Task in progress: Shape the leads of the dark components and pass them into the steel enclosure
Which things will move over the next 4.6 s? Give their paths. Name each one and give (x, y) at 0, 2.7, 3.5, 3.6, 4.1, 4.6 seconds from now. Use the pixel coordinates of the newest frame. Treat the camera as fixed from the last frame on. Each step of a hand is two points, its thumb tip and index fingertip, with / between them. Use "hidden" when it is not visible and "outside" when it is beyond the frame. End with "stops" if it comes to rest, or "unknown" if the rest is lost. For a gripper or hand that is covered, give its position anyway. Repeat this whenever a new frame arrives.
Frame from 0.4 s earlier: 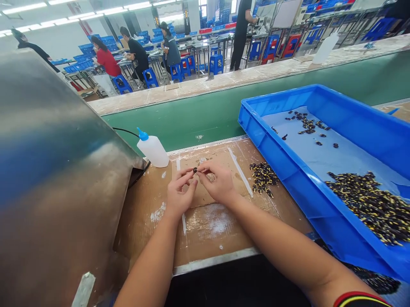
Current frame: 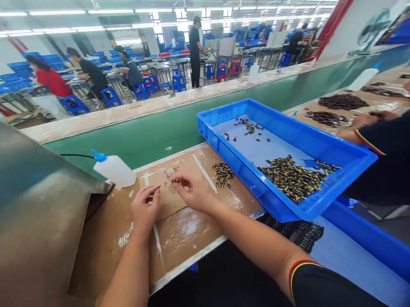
right hand: (175, 186)/(171, 183) (219, 189)/(215, 186) unknown

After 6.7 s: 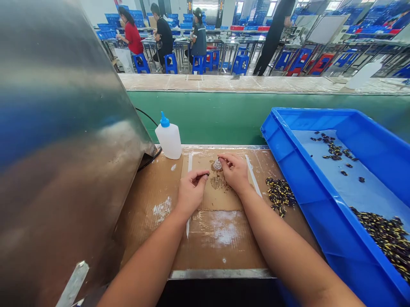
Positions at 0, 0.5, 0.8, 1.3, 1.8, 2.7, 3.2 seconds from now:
black and yellow component: (218, 159) (222, 158) (223, 157) (226, 158) (212, 170) (208, 172) (209, 174)
left hand: (207, 176)/(209, 171) (208, 175)/(207, 170) (206, 174)/(206, 169) (208, 172)/(204, 171) (205, 171)/(200, 169) stops
right hand: (222, 158)/(217, 155) (224, 157)/(223, 155) (226, 157)/(224, 155) (228, 157)/(226, 156) (216, 173)/(213, 167) (214, 178)/(208, 174) (215, 178)/(208, 174)

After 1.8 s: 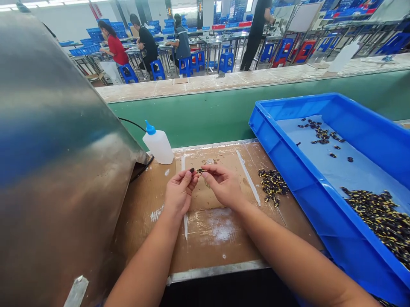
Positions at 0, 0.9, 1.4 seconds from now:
right hand: (205, 173)/(201, 168) (203, 178)/(195, 175) (203, 178)/(196, 176)

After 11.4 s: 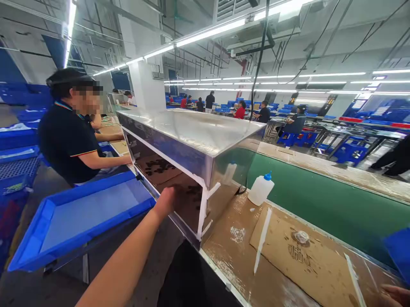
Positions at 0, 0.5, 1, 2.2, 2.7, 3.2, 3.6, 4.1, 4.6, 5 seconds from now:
dark oval shell piece: hidden hidden hidden (290, 226) (289, 224) (290, 224) (292, 224) (292, 226) (298, 224) (300, 225)
black and yellow component: hidden (344, 247) (339, 242) (313, 227) (311, 228) (311, 228) (321, 228) (326, 237) (308, 230) (307, 231)

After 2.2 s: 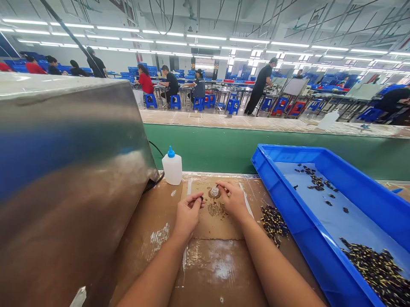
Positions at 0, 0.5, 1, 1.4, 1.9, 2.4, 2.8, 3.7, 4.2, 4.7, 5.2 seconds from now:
black and yellow component: (217, 186) (216, 188) (216, 188) (221, 185) (225, 191) (212, 196) (211, 199) stops
right hand: (221, 186)/(216, 184) (219, 188)/(214, 188) (219, 188)/(214, 188) (226, 186)/(223, 184) (229, 190)/(227, 188) (216, 200)/(213, 196) (216, 203)/(212, 199) stops

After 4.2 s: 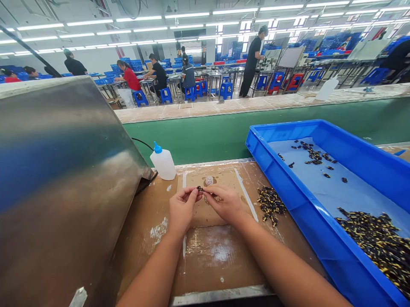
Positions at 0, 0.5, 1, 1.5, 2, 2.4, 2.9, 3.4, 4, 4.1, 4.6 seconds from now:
dark oval shell piece: (199, 188) (199, 189) (199, 189) (193, 189) (192, 188) (192, 192) (193, 196) (194, 194) (195, 190) (196, 190) (199, 190)
black and yellow component: (202, 189) (202, 190) (202, 190) (207, 184) (211, 181) (219, 176) (219, 175) (218, 176) (208, 182) (205, 185) (204, 188)
left hand: (198, 189)/(196, 188) (199, 191)/(198, 188) (198, 190)/(197, 189) (192, 189)/(192, 189) (191, 189)/(192, 189) (190, 199)/(195, 200) (190, 197)/(193, 197) (189, 194)/(190, 197) (196, 190)/(189, 187) (197, 190)/(191, 187) (200, 193)/(199, 191)
right hand: (206, 193)/(200, 191) (207, 193)/(201, 191) (207, 193)/(200, 192) (211, 188)/(208, 185) (215, 183)/(212, 179) (222, 177)/(219, 175) (223, 177)/(220, 174) (222, 177)/(219, 175) (212, 184)/(209, 182) (208, 186)/(206, 185) (207, 186)/(206, 186)

